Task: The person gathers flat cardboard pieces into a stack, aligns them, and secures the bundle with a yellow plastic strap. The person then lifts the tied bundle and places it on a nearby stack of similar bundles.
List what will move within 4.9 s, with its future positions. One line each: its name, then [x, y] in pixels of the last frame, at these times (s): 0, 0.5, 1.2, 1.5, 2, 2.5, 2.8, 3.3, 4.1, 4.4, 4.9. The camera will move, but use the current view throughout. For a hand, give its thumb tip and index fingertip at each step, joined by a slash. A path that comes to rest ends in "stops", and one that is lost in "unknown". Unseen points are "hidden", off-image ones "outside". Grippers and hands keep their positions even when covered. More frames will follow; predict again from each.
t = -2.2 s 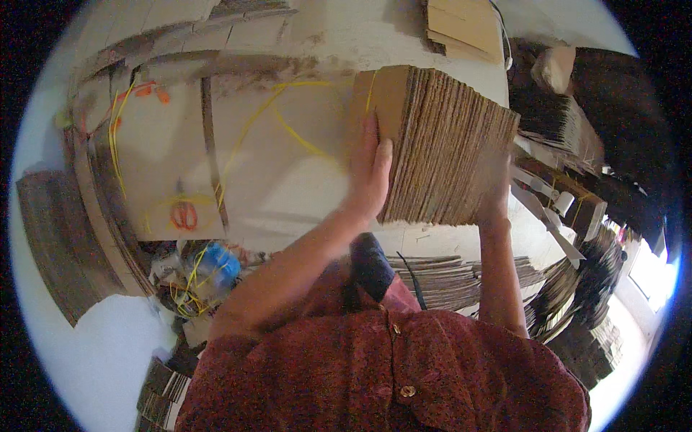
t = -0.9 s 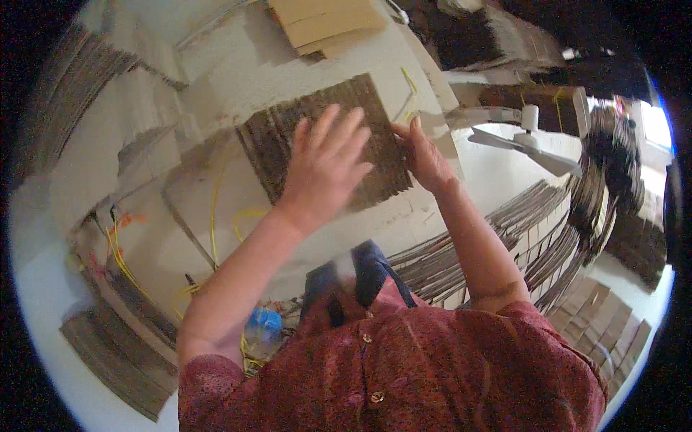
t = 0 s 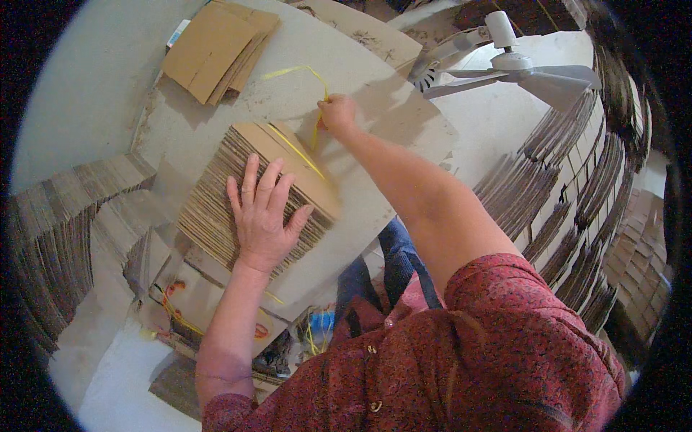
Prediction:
stack of flat cardboard pieces: [259, 198] [251, 201] [224, 240] [225, 238] [230, 231] [231, 230] [231, 230] [234, 231] [233, 228] [228, 231] [217, 242]
yellow plastic strap: [322, 106] [344, 107] [223, 188] [208, 246] [231, 242] [246, 207] [230, 217] [190, 276] [220, 232] [223, 228] [220, 241]
left hand: [307, 205]/[288, 176] [308, 203]/[290, 174] [300, 212]/[284, 185] [250, 271]/[231, 264] [257, 247]/[253, 238] [263, 209]/[264, 206] [251, 214]/[255, 208] [96, 310]/[106, 303] [225, 243]/[228, 232] [220, 236]/[222, 231] [204, 224]/[212, 227]
right hand: [318, 103]/[322, 108] [333, 111]/[328, 120] [233, 207]/[229, 200] [218, 253]/[206, 248] [227, 251]/[217, 256] [227, 250]/[222, 252] [219, 246]/[214, 246] [222, 249]/[222, 245] [220, 241]/[214, 245] [218, 240]/[215, 241] [186, 238]/[206, 250]

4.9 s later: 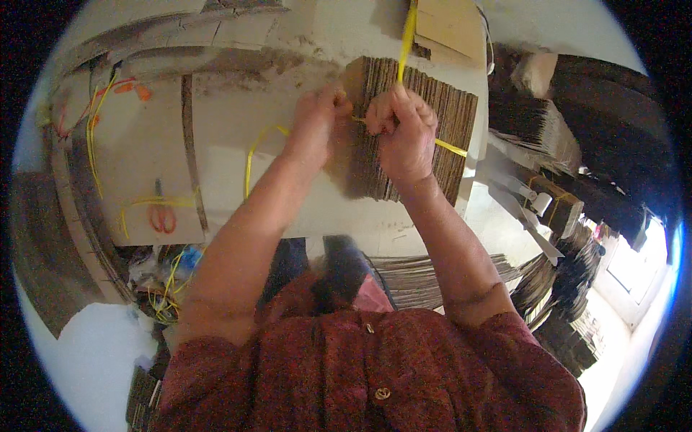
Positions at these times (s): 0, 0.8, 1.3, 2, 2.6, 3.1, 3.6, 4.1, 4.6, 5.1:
stack of flat cardboard pieces: [409, 130] [395, 134] [403, 144] [421, 149] [421, 157] [399, 151] [404, 143] [369, 165] [381, 164] [383, 166]
yellow plastic strap: [365, 121] [356, 123] [380, 136] [396, 139] [411, 148] [397, 150] [383, 174] [362, 161] [369, 157] [371, 161]
left hand: [339, 85]/[341, 96] [317, 92]/[311, 91] [335, 70]/[336, 77] [352, 83]/[358, 102] [403, 110]/[380, 120] [367, 99]/[361, 116] [338, 90]/[338, 95] [307, 159]/[315, 164] [312, 162]/[317, 165] [309, 169]/[313, 179]
right hand: [396, 89]/[392, 120] [408, 107]/[403, 140] [439, 127]/[433, 148] [438, 124]/[433, 150] [459, 129]/[455, 145] [489, 149]/[478, 141] [468, 162]/[442, 142] [449, 177]/[429, 163] [457, 152]/[444, 145] [446, 149]/[433, 144]

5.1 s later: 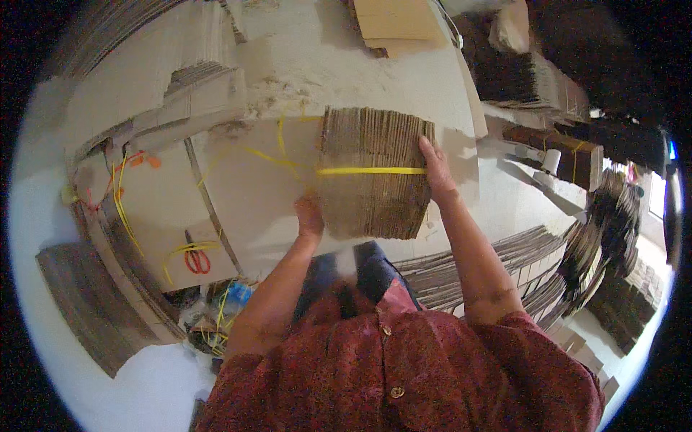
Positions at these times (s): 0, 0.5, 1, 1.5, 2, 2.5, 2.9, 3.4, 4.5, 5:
stack of flat cardboard pieces: [375, 173] [382, 177] [376, 173] [364, 230] [350, 230] [349, 232] [352, 231] [353, 229] [373, 184] [370, 181]
yellow plastic strap: [368, 171] [382, 176] [378, 172] [368, 240] [352, 251] [349, 252] [356, 253] [359, 252] [351, 158] [352, 180]
left hand: [312, 192]/[319, 200] [325, 192]/[325, 205] [325, 192]/[330, 197] [324, 261]/[324, 260] [285, 236]/[280, 232] [294, 208]/[313, 197] [300, 245]/[301, 230] [314, 278]/[314, 273] [321, 233]/[328, 231] [309, 153]/[312, 164]
right hand: [423, 140]/[413, 138] [450, 123]/[431, 124] [423, 113]/[418, 121] [389, 186]/[391, 176] [380, 196]/[381, 187] [379, 197]/[381, 186] [383, 191]/[385, 188] [392, 190]/[393, 187] [433, 137]/[410, 147] [446, 145]/[410, 155]

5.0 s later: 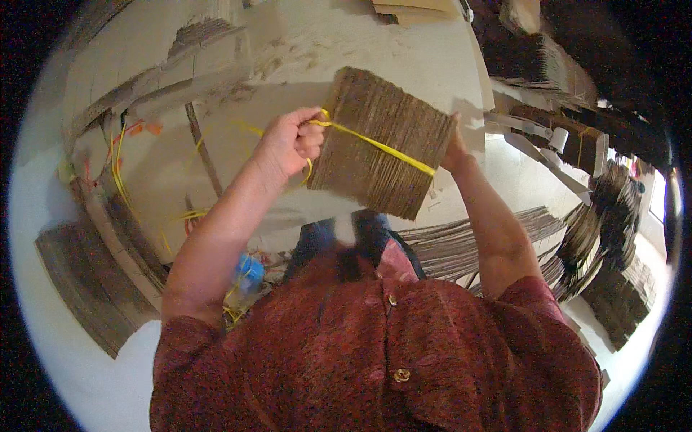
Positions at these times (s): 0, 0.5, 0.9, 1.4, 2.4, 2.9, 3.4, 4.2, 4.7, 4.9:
stack of flat cardboard pieces: [378, 143] [386, 130] [375, 125] [371, 129] [382, 132] [385, 136] [391, 150] [404, 156] [402, 165] [405, 171]
yellow plastic strap: [362, 138] [336, 124] [335, 108] [350, 125] [348, 128] [359, 124] [367, 148] [381, 149] [371, 162] [375, 166]
left hand: [318, 110]/[321, 122] [321, 107]/[316, 120] [295, 89]/[304, 104] [311, 79]/[314, 89] [305, 98]/[317, 114] [316, 106]/[304, 100] [320, 105]/[314, 107] [345, 117]/[351, 135] [332, 126]/[325, 134] [324, 119]/[333, 122]
right hand: [454, 112]/[417, 120] [347, 130]/[340, 113] [352, 106]/[344, 107] [380, 96]/[385, 122] [378, 98]/[382, 122] [363, 117]/[365, 140] [395, 138]/[393, 156] [407, 135]/[406, 155] [400, 157]/[397, 175] [402, 163]/[397, 181]

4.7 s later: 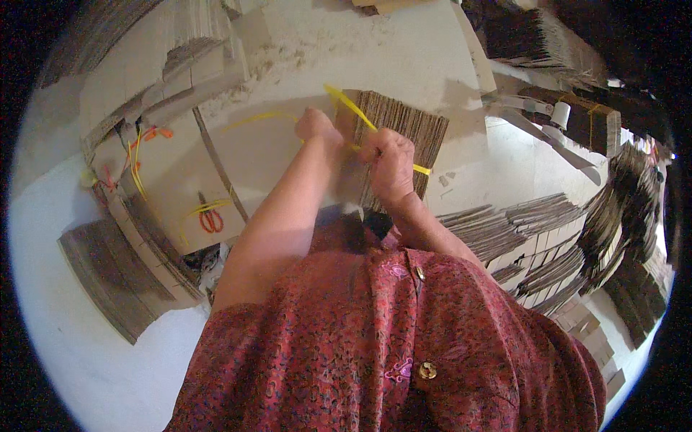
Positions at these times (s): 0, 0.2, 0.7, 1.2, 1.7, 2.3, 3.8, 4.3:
stack of flat cardboard pieces: [389, 149] [393, 154] [396, 165] [396, 165] [391, 158] [384, 155] stops
yellow plastic strap: [359, 148] [362, 152] [370, 160] [373, 164] [341, 149] [333, 156] [341, 163] [347, 161]
left hand: [326, 117]/[321, 125] [318, 111]/[328, 114] [326, 116]/[335, 119] [354, 148]/[360, 147] [341, 151]/[351, 156] [326, 157]/[331, 162] [324, 167]/[325, 164] [329, 175]/[331, 164]
right hand: [375, 139]/[374, 157] [377, 145]/[374, 163] [381, 164]/[379, 181] [370, 117]/[371, 125] [351, 166]/[343, 152] [345, 169]/[335, 159] [339, 171]/[330, 162] [341, 172]/[332, 156]

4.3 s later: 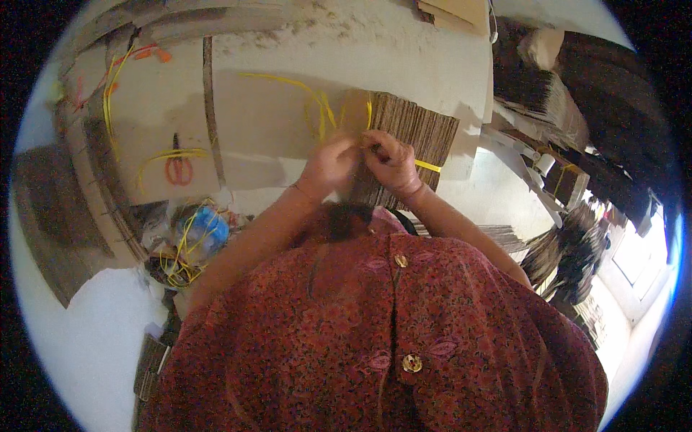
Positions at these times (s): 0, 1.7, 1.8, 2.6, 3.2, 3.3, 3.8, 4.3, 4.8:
stack of flat cardboard pieces: [400, 149] [397, 150] [397, 150] [392, 150] [400, 113] [387, 122] [386, 116] [382, 110] [380, 106]
yellow plastic strap: [365, 145] [361, 142] [361, 143] [372, 149] [394, 103] [381, 117] [368, 115] [390, 115] [387, 114]
left hand: [352, 154]/[357, 143] [353, 141]/[354, 143] [351, 143]/[352, 142] [333, 81]/[325, 92] [360, 127]/[347, 92] [347, 128]/[337, 98] [427, 147]/[433, 130] [426, 143]/[430, 126] [425, 140]/[426, 127]
right hand: [366, 154]/[364, 136] [367, 153]/[370, 150] [368, 155]/[371, 151] [477, 137]/[461, 141] [449, 144]/[438, 130] [434, 145]/[428, 131] [407, 153]/[424, 135] [383, 146]/[403, 134] [376, 143]/[397, 132]

